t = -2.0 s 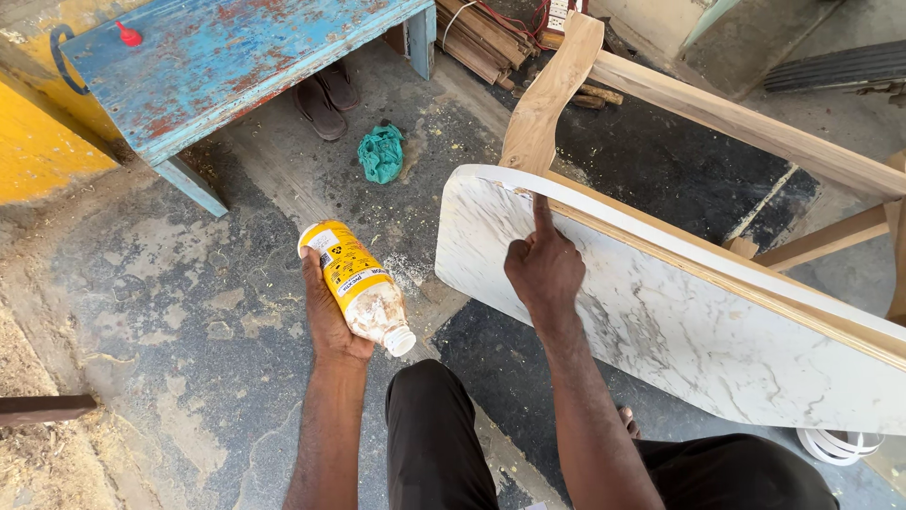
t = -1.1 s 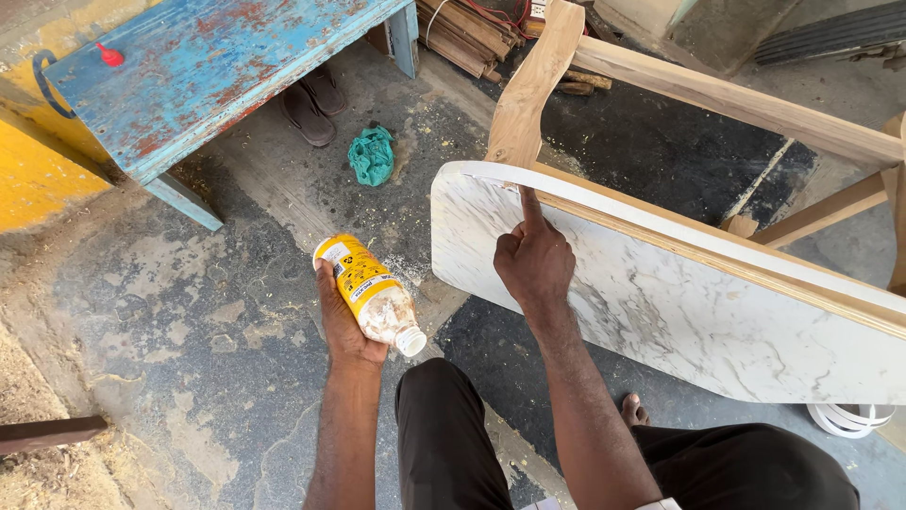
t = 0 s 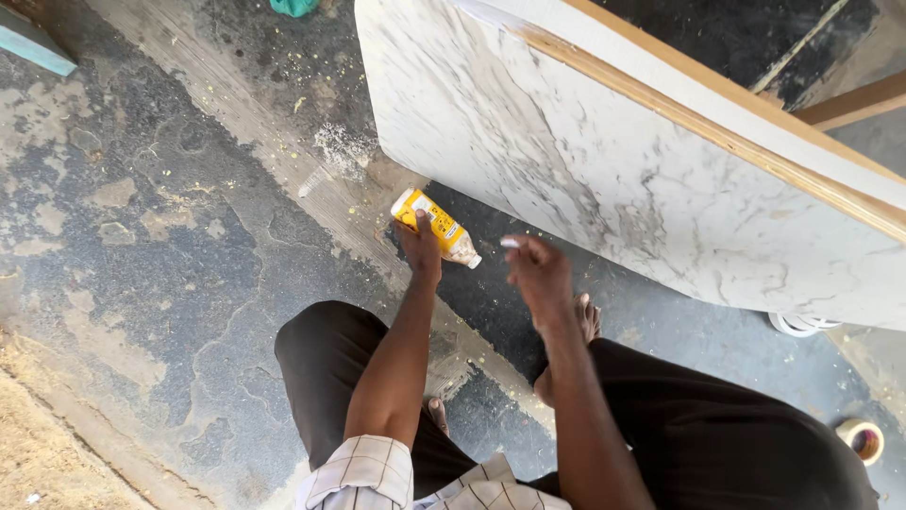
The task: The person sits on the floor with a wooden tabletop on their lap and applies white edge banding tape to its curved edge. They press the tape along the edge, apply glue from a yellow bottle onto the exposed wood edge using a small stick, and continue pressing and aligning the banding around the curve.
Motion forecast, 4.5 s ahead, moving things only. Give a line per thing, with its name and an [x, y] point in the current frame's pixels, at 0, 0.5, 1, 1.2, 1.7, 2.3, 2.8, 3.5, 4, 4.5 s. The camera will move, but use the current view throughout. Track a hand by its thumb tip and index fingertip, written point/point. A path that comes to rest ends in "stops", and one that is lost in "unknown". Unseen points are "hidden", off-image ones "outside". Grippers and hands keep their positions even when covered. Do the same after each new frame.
yellow-labelled glue bottle: [435, 228] [421, 230] [413, 218] [412, 219] [420, 218] stops
white edge banding strip: [750, 125] [750, 125] [750, 125] [750, 125] [750, 125] outside outside outside outside outside
left hand: [418, 193]/[400, 191] [420, 210]/[378, 215] [421, 204]/[372, 201] [424, 206]/[376, 205] [711, 170]/[748, 52] outside outside outside outside outside
right hand: [515, 259]/[506, 233] [464, 302]/[457, 268] [458, 296]/[443, 263] [460, 295]/[446, 271] [482, 263]/[478, 248] [527, 120]/[512, 44] [468, 61]/outside [434, 75]/[433, 17] [550, 87]/[568, 35] [411, 98]/[435, 72]

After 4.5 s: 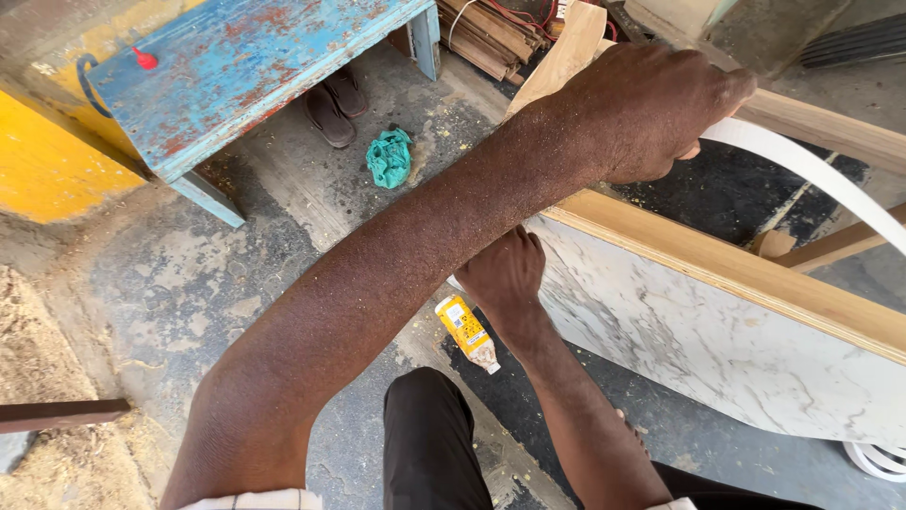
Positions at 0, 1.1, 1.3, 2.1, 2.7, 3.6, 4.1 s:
white edge banding strip: [764, 142] [782, 192] [779, 197] [748, 213] [729, 207] [696, 259] [696, 259]
left hand: [688, 144]/[728, 84] [689, 194]/[715, 152] [688, 195]/[713, 158] [645, 179]/[671, 165] [635, 177]/[659, 161] [501, 225]/[502, 202] [419, 360]/[401, 351]
right hand: [461, 245]/[478, 228] [528, 285]/[551, 246] [500, 262]/[517, 265] [540, 248]/[559, 237] [527, 231]/[529, 233] [519, 361]/[551, 331] [457, 356]/[484, 299]

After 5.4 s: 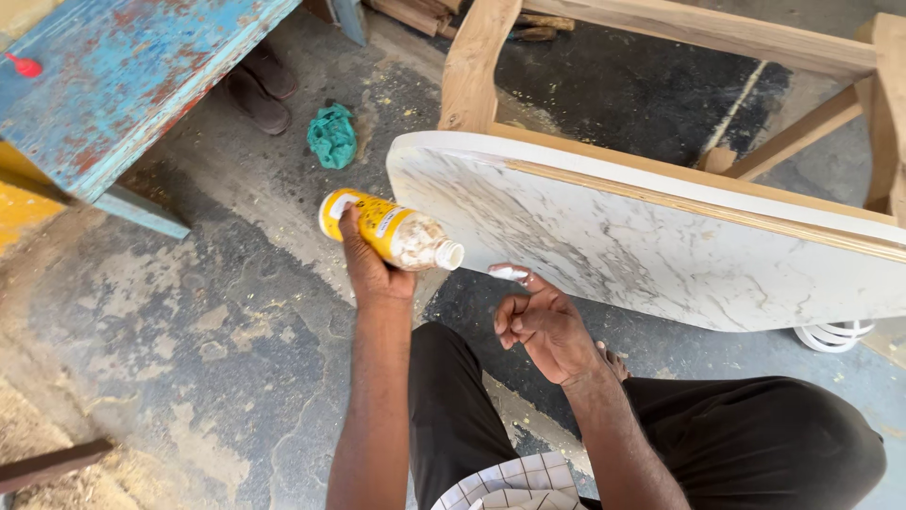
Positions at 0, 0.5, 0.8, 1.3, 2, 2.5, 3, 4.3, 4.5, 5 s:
yellow-labelled glue bottle: [389, 231] [383, 259] [384, 271] [380, 274] [381, 238] [365, 232] [374, 252] [362, 265] [360, 266] [393, 262]
left hand: [347, 210]/[362, 200] [344, 236]/[358, 225] [348, 248]/[361, 240] [342, 250]/[356, 240] [353, 210]/[358, 201] [328, 207]/[344, 199] [337, 229]/[352, 221] [325, 243]/[335, 233] [322, 242]/[332, 233] [359, 237]/[372, 227]
right hand: [516, 322]/[493, 268] [549, 224]/[550, 162] [541, 227]/[550, 164] [493, 222]/[497, 156] [465, 320]/[463, 320] [517, 305]/[511, 240] [518, 231]/[533, 175] [454, 202]/[474, 155] [534, 221]/[554, 179] [558, 272]/[578, 214]

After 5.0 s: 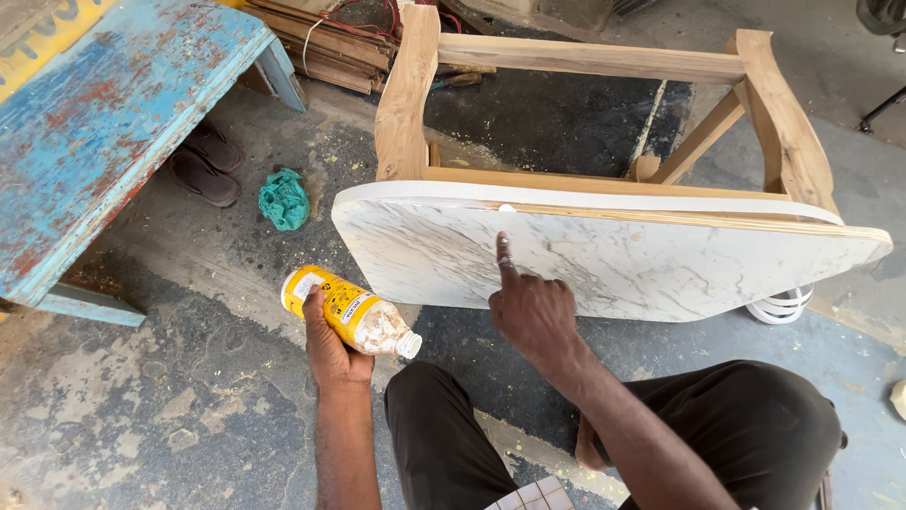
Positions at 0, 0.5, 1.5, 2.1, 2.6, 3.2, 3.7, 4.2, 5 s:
yellow-labelled glue bottle: [350, 310] [354, 325] [359, 326] [345, 329] [331, 342] [370, 309] [386, 298] [464, 306] [519, 340]
left hand: [313, 292]/[327, 279] [319, 306]/[331, 296] [320, 306]/[333, 295] [307, 311]/[321, 300] [292, 326]/[306, 313] [329, 291]/[346, 276] [346, 278]/[363, 263] [429, 288]/[420, 275] [506, 311]/[496, 316]
right hand: [512, 290]/[519, 234] [473, 260]/[490, 209] [446, 232]/[461, 195] [445, 249]/[466, 208] [427, 231]/[450, 202] [513, 380]/[475, 339] [498, 387]/[457, 337] [523, 384]/[517, 390] [655, 371]/[617, 314]

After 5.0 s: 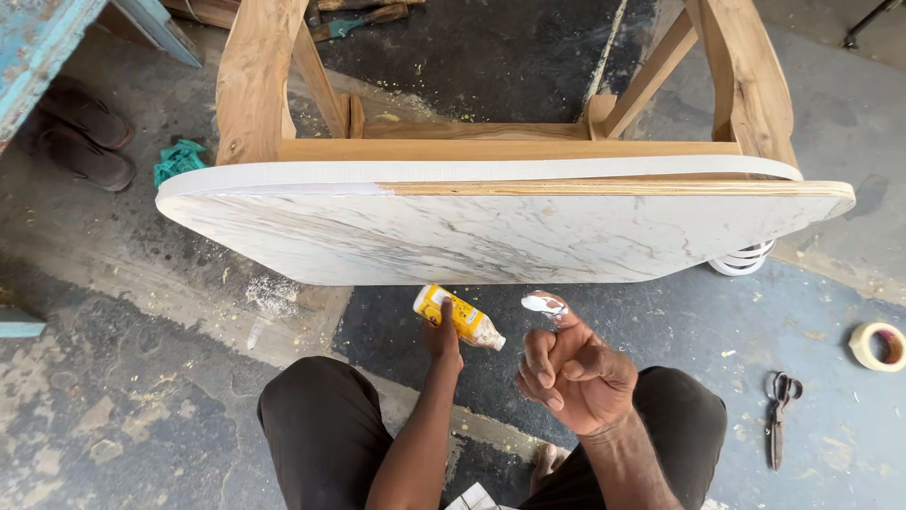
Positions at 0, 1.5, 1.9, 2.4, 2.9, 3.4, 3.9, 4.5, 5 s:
yellow-labelled glue bottle: [459, 317] [434, 364] stops
white edge banding strip: [503, 170] [512, 70] [512, 59] [510, 62] [509, 63] [508, 65] [502, 72] [506, 87] [508, 86]
left hand: [444, 286]/[437, 289] [483, 102]/[446, 84] [488, 102]/[450, 81] [491, 103]/[448, 80] [488, 103]/[444, 80] [485, 106]/[442, 84] [480, 114]/[440, 83] [469, 120]/[454, 91] [469, 121]/[453, 94]
right hand: [575, 372]/[534, 305] [463, 247]/[478, 170] [432, 241]/[464, 171] [401, 222]/[409, 163] [430, 195]/[439, 155] [393, 240]/[421, 187] [390, 211]/[410, 168] [531, 216]/[483, 164] [548, 209]/[569, 146]

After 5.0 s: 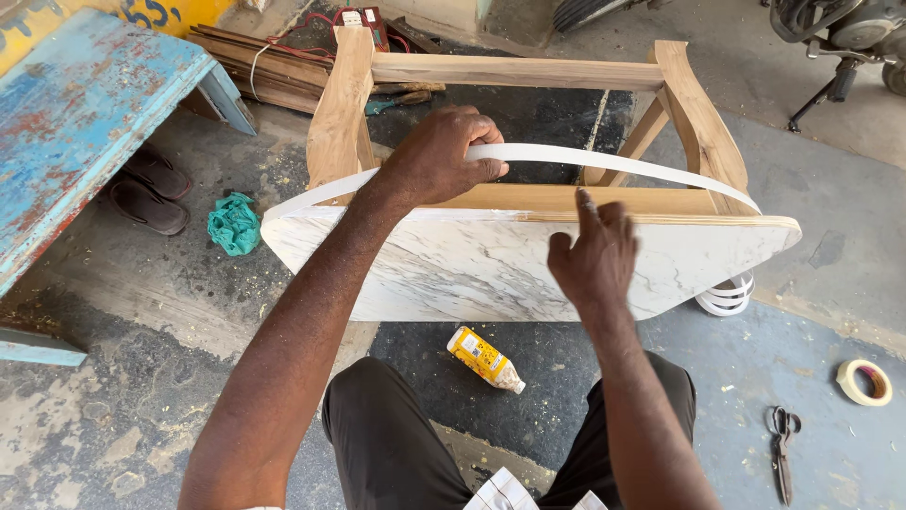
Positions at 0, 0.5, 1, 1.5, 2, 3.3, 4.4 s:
yellow-labelled glue bottle: [486, 358] [486, 358] [486, 358] [483, 365] [444, 354] [486, 356] [501, 356]
white edge banding strip: [527, 152] [526, 157] [522, 174] [516, 218] [516, 218] [516, 218] [605, 128]
left hand: [503, 174]/[490, 156] [501, 180]/[489, 159] [488, 189]/[488, 154] [490, 339]/[443, 371] [436, 327]/[436, 331] [488, 322]/[473, 337] [621, 145]/[599, 140]
right hand: [561, 245]/[575, 197] [488, 267]/[500, 222] [585, 248]/[614, 216] [583, 395]/[591, 367] [531, 416]/[504, 379] [632, 412]/[601, 354] [602, 284]/[618, 230]

